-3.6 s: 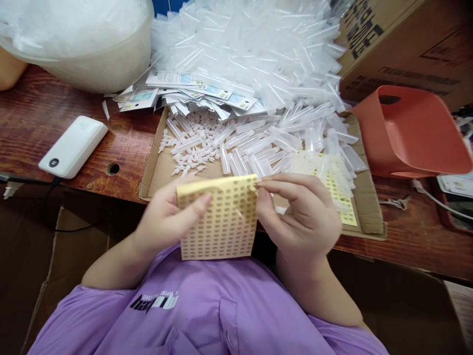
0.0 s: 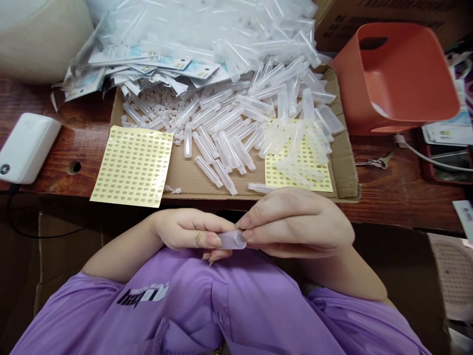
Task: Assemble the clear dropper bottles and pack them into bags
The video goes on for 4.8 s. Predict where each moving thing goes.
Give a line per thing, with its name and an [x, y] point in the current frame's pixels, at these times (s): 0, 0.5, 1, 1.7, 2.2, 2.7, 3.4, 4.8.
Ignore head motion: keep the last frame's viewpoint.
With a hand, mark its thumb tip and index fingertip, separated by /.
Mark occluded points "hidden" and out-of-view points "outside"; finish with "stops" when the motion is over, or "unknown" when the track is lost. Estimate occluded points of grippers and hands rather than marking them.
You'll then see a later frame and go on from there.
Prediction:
yellow sticker sheet: [133, 166] [133, 166] [133, 166] [133, 166] [133, 166] [136, 169] [140, 170] [200, 201]
clear dropper bottle: [231, 241] [227, 245] [218, 239] [241, 221] [294, 183] [288, 182] [280, 179] [280, 179]
left hand: [225, 248]/[225, 260] [221, 243]/[227, 264] [217, 230]/[229, 263] [237, 237]/[262, 224] [156, 155]/[160, 150] [120, 137]/[107, 141] [115, 141]/[106, 138] [195, 201]/[198, 195]
right hand: [256, 241]/[245, 247] [252, 251]/[242, 255] [254, 243]/[235, 248] [242, 234]/[246, 209] [307, 164]/[315, 154] [255, 161]/[251, 152] [169, 180]/[178, 154] [197, 193]/[192, 187]

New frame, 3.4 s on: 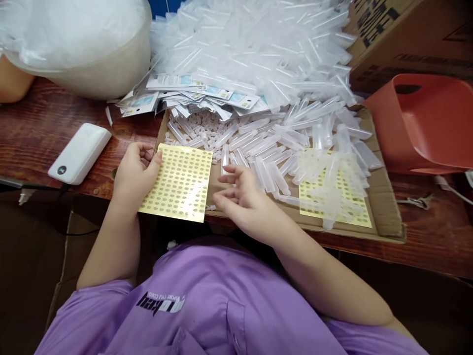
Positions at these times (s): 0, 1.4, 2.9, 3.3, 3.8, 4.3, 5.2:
yellow sticker sheet: [177, 182] [260, 227] [250, 231] [247, 232] [244, 233] [245, 231] [243, 226]
left hand: [161, 154]/[151, 150] [243, 223]/[247, 218] [242, 221]/[247, 205] [238, 221]/[243, 212] [238, 222]/[238, 214] [236, 221]/[237, 215] [239, 214]/[233, 210]
right hand: [214, 198]/[221, 173] [248, 216]/[249, 211] [245, 211]/[260, 195] [245, 217]/[252, 208] [245, 218]/[253, 210] [245, 220]/[260, 202] [244, 216]/[263, 209]

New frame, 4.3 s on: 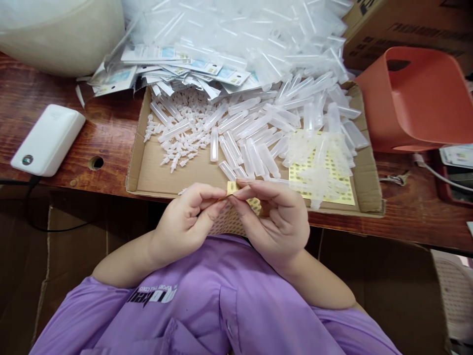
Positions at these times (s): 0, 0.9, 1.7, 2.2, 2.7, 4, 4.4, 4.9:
yellow sticker sheet: [232, 213] [231, 207] [229, 214] [229, 215] [230, 214] [161, 176] [159, 158] [166, 148]
clear dropper bottle: [214, 145] [214, 145] [214, 145] [214, 145] [214, 145] [214, 145] [214, 145] [228, 164]
left hand: [225, 205]/[226, 198] [227, 196]/[221, 193] [222, 207]/[222, 199] [228, 205]/[225, 202] [228, 206]/[225, 205] [151, 125]/[159, 132] [187, 115]/[185, 115] [225, 153]/[227, 152]
right hand: [234, 203]/[249, 182] [233, 199]/[250, 189] [232, 203]/[239, 177] [232, 202]/[250, 181] [232, 202]/[250, 174] [274, 184]/[357, 165] [268, 184]/[351, 162] [274, 181]/[364, 156]

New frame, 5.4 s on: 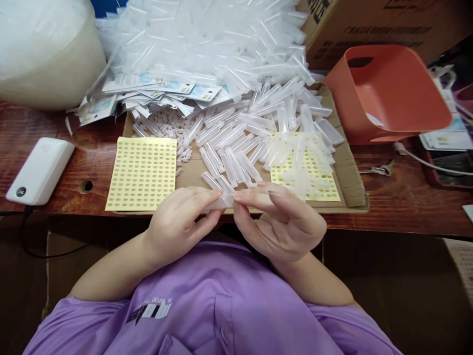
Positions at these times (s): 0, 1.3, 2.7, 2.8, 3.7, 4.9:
clear dropper bottle: [220, 201] [212, 205] [324, 206] stops
left hand: [218, 206]/[224, 196] [213, 210]/[218, 199] [305, 172]/[316, 176] [260, 165]/[271, 173] [240, 197]/[224, 184] [231, 195]/[220, 186]
right hand: [237, 204]/[279, 187] [231, 212]/[238, 196] unknown

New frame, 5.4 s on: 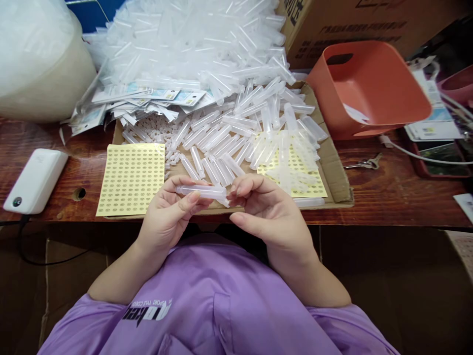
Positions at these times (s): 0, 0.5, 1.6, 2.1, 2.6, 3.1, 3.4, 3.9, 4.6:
clear dropper bottle: [202, 192] [197, 193] [192, 193] [192, 194] [190, 195] [182, 189] [192, 197] [193, 194] [186, 193]
left hand: [202, 192]/[193, 183] [198, 192]/[190, 184] [193, 190]/[185, 174] [191, 192]/[184, 175] [191, 194]/[183, 177] [181, 187]/[166, 166] [186, 190]/[192, 182] [186, 184]/[193, 179] [197, 192]/[187, 181]
right hand: [228, 217]/[240, 198] [227, 200]/[231, 203] [216, 205]/[220, 207] [219, 201]/[221, 205] [216, 205]/[217, 203] [217, 205]/[218, 208] [211, 208]/[215, 214] [209, 204]/[213, 209] [204, 211]/[212, 203]

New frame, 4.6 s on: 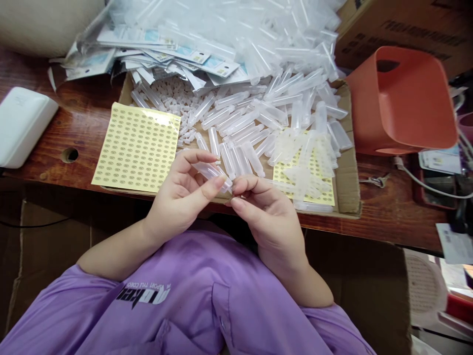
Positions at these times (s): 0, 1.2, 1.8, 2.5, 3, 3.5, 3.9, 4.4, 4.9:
clear dropper bottle: [213, 175] [208, 165] [212, 174] [208, 165] [202, 180] [229, 177] [230, 178] [225, 162] [218, 161]
left hand: [226, 176]/[216, 161] [222, 194]/[230, 198] [225, 200]/[230, 204] [220, 199]/[227, 205] [203, 166]/[226, 143] [219, 164]/[229, 136] [215, 167]/[222, 135] [232, 150]/[248, 124] [215, 131]/[236, 154]
right hand: [229, 199]/[237, 191] [236, 198]/[237, 198] [233, 199]/[235, 199] [232, 200]/[234, 197] [245, 190]/[246, 192] [237, 187]/[240, 187] [235, 187]/[239, 187] [241, 180]/[239, 183] [242, 178]/[241, 181]

